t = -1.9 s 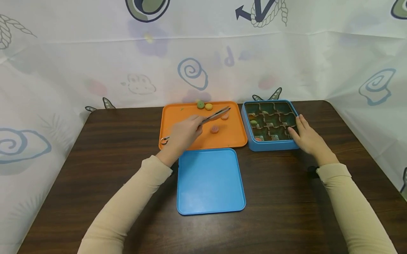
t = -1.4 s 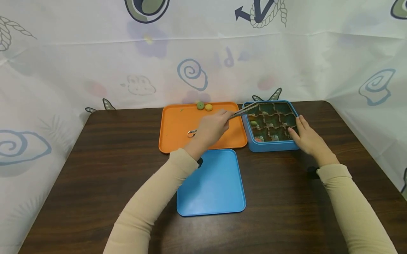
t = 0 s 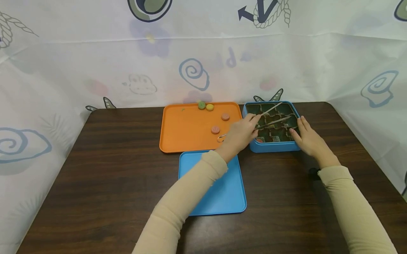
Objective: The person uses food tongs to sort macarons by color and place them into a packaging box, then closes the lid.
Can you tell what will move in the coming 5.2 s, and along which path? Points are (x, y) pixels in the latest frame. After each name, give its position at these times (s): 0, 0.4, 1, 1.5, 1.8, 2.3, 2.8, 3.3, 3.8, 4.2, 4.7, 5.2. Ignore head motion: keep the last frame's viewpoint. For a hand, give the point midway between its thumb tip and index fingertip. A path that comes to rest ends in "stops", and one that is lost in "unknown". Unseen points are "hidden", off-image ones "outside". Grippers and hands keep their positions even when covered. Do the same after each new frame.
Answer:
metal food tongs: (260, 122) (245, 119) (218, 113) (195, 110) (191, 110) (189, 113) (190, 115) (191, 112) (189, 113) (191, 114) (193, 114) (199, 109)
green macaron: (202, 106) (202, 106) (202, 106) (202, 106) (202, 106) (202, 106) (203, 108) (202, 107) (202, 108) (203, 106) (203, 107) (209, 102)
left hand: (253, 122) (239, 118) (213, 114) (193, 109) (188, 110) (184, 113) (184, 117) (184, 115) (183, 115) (184, 118) (186, 118) (194, 111)

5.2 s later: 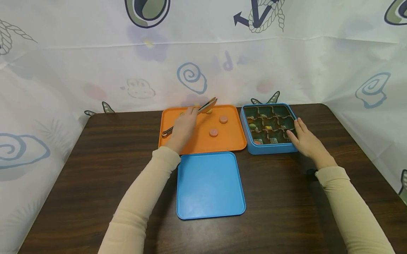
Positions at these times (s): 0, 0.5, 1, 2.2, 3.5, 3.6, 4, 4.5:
metal food tongs: (196, 112) (219, 107) (251, 103) (271, 111) (222, 116) (211, 120) (193, 129) (192, 134)
left hand: (192, 114) (213, 109) (244, 106) (264, 115) (220, 116) (211, 119) (192, 130) (190, 135)

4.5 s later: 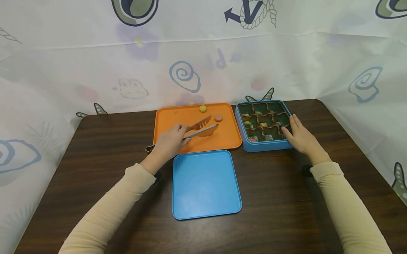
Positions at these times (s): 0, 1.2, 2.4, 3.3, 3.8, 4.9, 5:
metal food tongs: (186, 134) (190, 133) (241, 112) (267, 117) (266, 115) (201, 109) (197, 110)
pink macaron: hidden (209, 128) hidden (283, 113) (278, 125) stops
left hand: (185, 134) (188, 134) (236, 114) (260, 118) (260, 116) (199, 109) (195, 110)

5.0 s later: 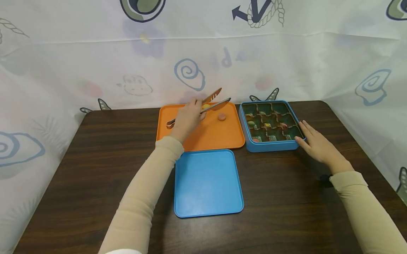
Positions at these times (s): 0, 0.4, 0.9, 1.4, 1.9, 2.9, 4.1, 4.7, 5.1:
metal food tongs: (201, 109) (189, 111) (190, 113) (191, 113) (191, 113) (193, 110) (238, 117) (255, 130) (254, 131)
yellow macaron: (206, 107) (206, 107) (205, 107) (205, 107) (205, 107) (210, 102) (262, 111) (278, 128) (273, 139)
left hand: (199, 108) (187, 111) (188, 113) (188, 115) (188, 115) (191, 109) (233, 119) (249, 129) (249, 133)

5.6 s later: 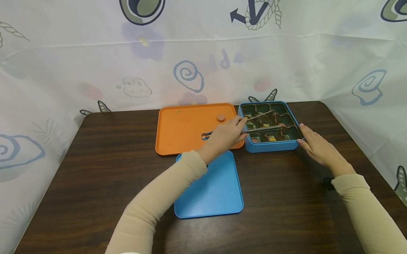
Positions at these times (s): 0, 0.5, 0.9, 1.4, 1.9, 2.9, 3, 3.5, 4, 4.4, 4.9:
metal food tongs: (245, 126) (222, 118) (206, 116) (203, 118) (207, 120) (210, 117) (211, 116) (218, 112) (233, 112) (251, 115) (268, 124)
pink macaron: (221, 118) (221, 118) (221, 118) (221, 117) (221, 117) (226, 112) (228, 111) hidden hidden hidden (289, 119)
left hand: (242, 127) (219, 118) (204, 115) (200, 119) (203, 121) (206, 120) (207, 119) (214, 114) (230, 113) (246, 115) (262, 125)

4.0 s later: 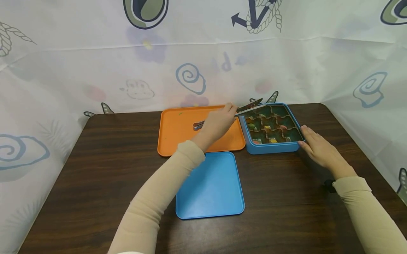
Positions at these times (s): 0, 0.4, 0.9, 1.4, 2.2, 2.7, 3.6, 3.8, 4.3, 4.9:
metal food tongs: (235, 114) (252, 117) (268, 125) (273, 130) (272, 129) (254, 133) (135, 131) (122, 136) (119, 140) (120, 141)
pink macaron: hidden hidden (290, 121) (293, 127) (289, 139) stops
left hand: (231, 114) (247, 117) (263, 127) (269, 129) (267, 130) (251, 132) (134, 127) (119, 130) (114, 140) (115, 141)

